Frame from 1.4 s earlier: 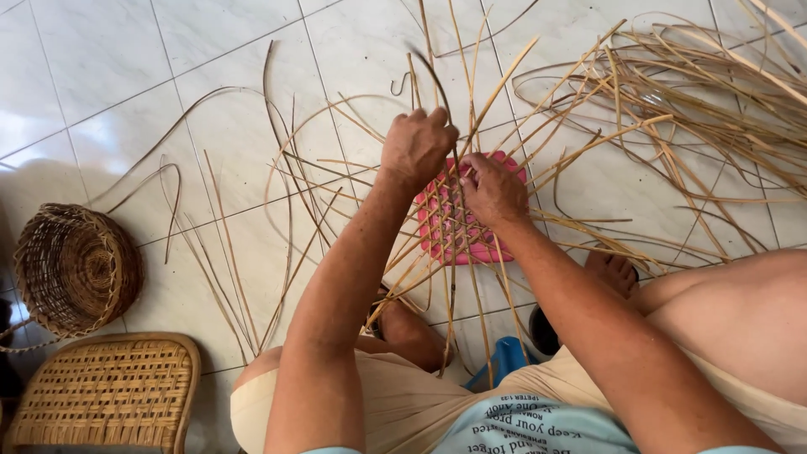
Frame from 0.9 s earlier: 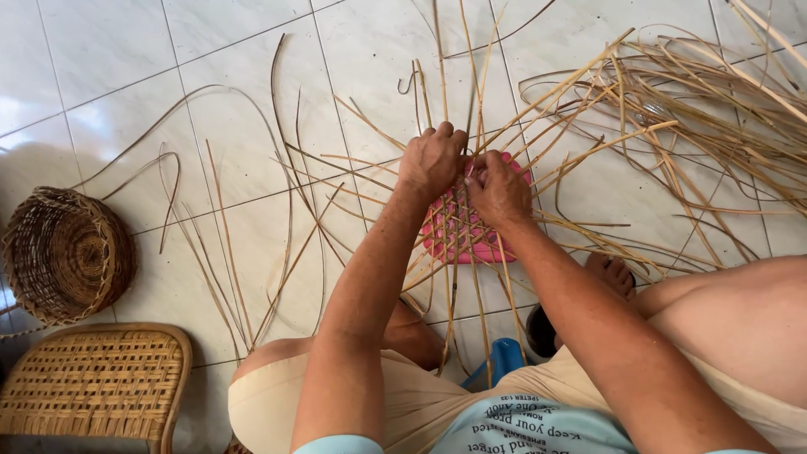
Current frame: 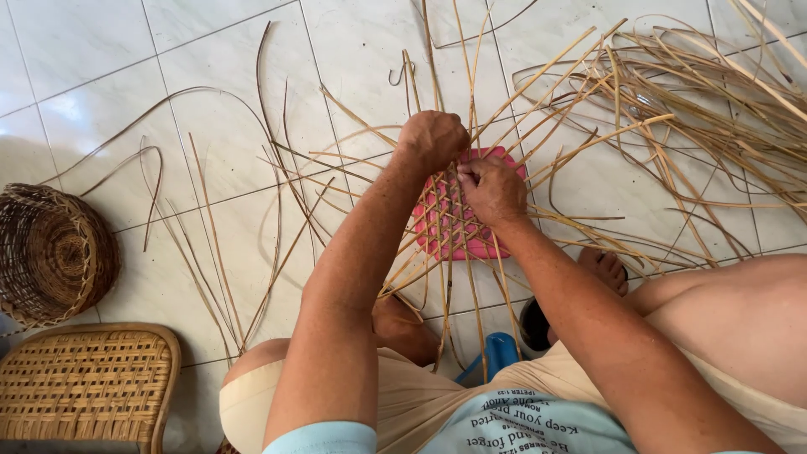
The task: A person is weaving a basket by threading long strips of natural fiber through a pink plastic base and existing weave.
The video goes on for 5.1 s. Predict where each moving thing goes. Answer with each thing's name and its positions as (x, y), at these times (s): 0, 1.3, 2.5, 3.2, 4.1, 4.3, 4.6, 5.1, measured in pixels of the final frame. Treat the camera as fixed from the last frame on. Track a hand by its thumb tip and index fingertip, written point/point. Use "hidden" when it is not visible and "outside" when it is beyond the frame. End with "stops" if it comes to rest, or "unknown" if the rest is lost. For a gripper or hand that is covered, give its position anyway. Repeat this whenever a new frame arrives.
left hand: (451, 144)/(451, 151) (448, 143)/(456, 150) (445, 154)/(439, 151) (447, 157)/(445, 159) (438, 165)/(453, 152) (437, 165)/(446, 149) (438, 168)/(442, 154) (430, 172)/(438, 165)
right hand: (462, 178)/(463, 173) (460, 179)/(464, 157) (464, 179)/(461, 150) (461, 176)/(447, 158) (467, 181)/(455, 159) (465, 181)/(454, 160) stops

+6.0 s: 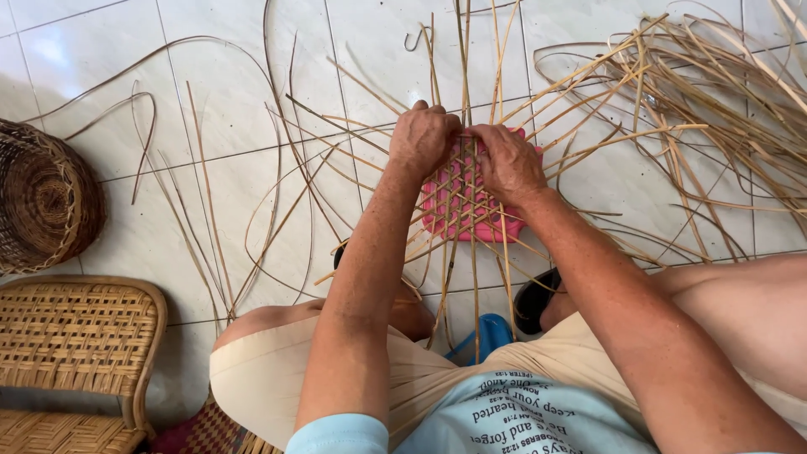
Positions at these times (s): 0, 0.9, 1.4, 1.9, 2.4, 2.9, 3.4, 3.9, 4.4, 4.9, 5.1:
long tan fiber weaving strip: hidden (366, 163) (386, 206) (356, 205) (336, 232) (335, 228) (347, 230) (321, 220) (322, 195) (315, 219) (312, 228)
left hand: (452, 132)/(453, 135) (454, 106)/(448, 108) (461, 122)/(482, 105) (465, 131)/(468, 121) (474, 131)/(463, 128) (469, 132)/(458, 128) (471, 127)/(464, 128) (454, 123)/(456, 117) (450, 128)/(436, 124) (461, 133)/(455, 128) (469, 140)/(462, 144)
right hand: (479, 158)/(468, 128) (486, 157)/(468, 131) (482, 157)/(468, 131) (484, 157)/(470, 134) (476, 159)/(475, 149) (477, 158)/(471, 142) (480, 161)/(471, 140) (474, 157)/(469, 135) (465, 152)/(467, 133) (465, 152)/(475, 140) (469, 150)/(477, 144)

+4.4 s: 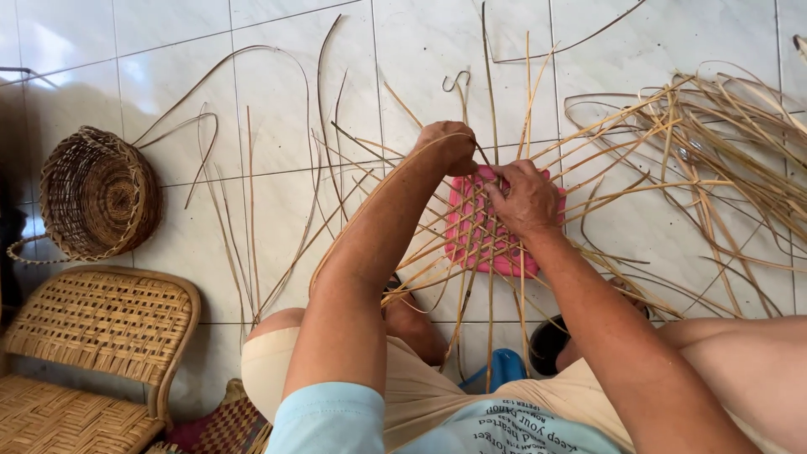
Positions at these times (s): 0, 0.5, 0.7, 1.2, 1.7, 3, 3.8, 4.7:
long tan fiber weaving strip: (353, 217) (344, 238) (341, 245) (355, 133) (338, 158) (326, 189) (356, 246) (318, 179)
left hand: (477, 166)/(464, 161) (486, 171)/(481, 166) (493, 178)/(486, 182) (489, 189)/(478, 190) (419, 142)/(407, 133) (477, 165)/(479, 167) (483, 170)/(478, 159) (477, 181)/(477, 178)

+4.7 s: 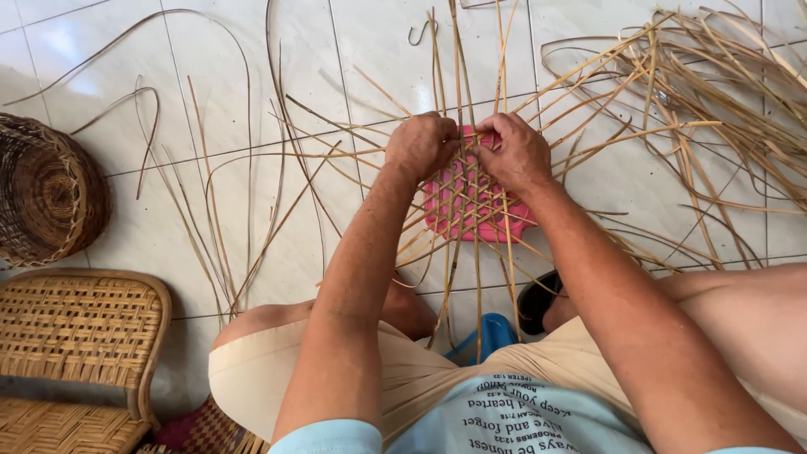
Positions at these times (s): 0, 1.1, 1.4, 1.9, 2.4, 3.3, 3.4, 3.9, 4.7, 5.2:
long tan fiber weaving strip: (277, 154) (275, 173) (277, 175) (277, 170) (273, 165) (270, 168) (270, 167) (263, 167) (251, 120) (252, 121)
left hand: (454, 143)/(453, 139) (458, 156)/(466, 142) (457, 154)/(465, 138) (460, 153)/(464, 134) (459, 159)/(465, 136) (464, 154)/(469, 134) (463, 154)/(469, 135) (463, 161)/(473, 138) (462, 147)/(467, 147) (459, 144)/(462, 148)
right hand: (475, 151)/(479, 130) (478, 149)/(474, 133) (477, 151)/(476, 132) (481, 111)/(483, 85) (463, 118)/(476, 108) (484, 100)/(488, 83) (482, 107)/(487, 95) (481, 122)/(479, 119) (470, 113)/(468, 113) (464, 121)/(460, 123)

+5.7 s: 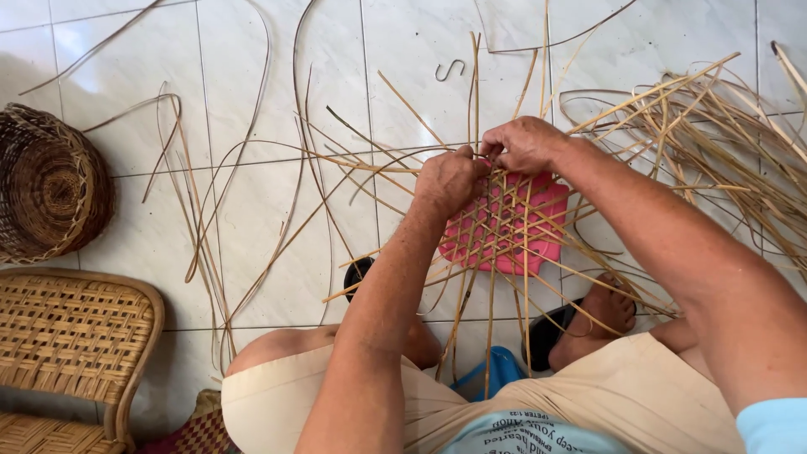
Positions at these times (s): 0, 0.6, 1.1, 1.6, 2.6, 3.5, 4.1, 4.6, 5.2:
long tan fiber weaving strip: (280, 144) (286, 146) (276, 157) (279, 150) (286, 191) (301, 179) (282, 199) (294, 181) (301, 188)
left hand: (482, 189)/(484, 177) (483, 188)/(484, 175) (478, 187)/(474, 167) (480, 187)/(474, 162) (475, 180)/(476, 170) (491, 190)/(502, 166) (464, 195)/(474, 167) (471, 192)/(486, 155) (471, 193)/(486, 170)
right hand: (496, 162)/(486, 159) (503, 164)/(489, 158) (501, 169)/(492, 144) (486, 173)/(487, 171) (494, 174)/(496, 171) (520, 169)/(524, 164) (486, 171)/(492, 165) (498, 172)/(503, 167) (499, 173)/(505, 167)

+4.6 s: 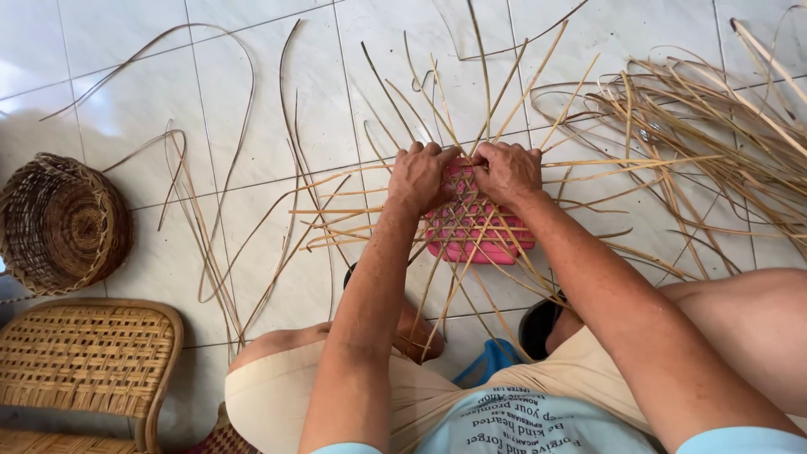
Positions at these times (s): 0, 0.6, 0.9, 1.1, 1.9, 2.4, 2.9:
long tan fiber weaving strip: (285, 195) (292, 201) (295, 193) (293, 181) (305, 164) (309, 160) (330, 159)
left hand: (450, 191)/(460, 155) (451, 191)/(463, 169) (450, 190)/(463, 169) (450, 193)/(457, 174) (459, 163)/(454, 160) (445, 159)/(455, 157) (476, 141)/(473, 127)

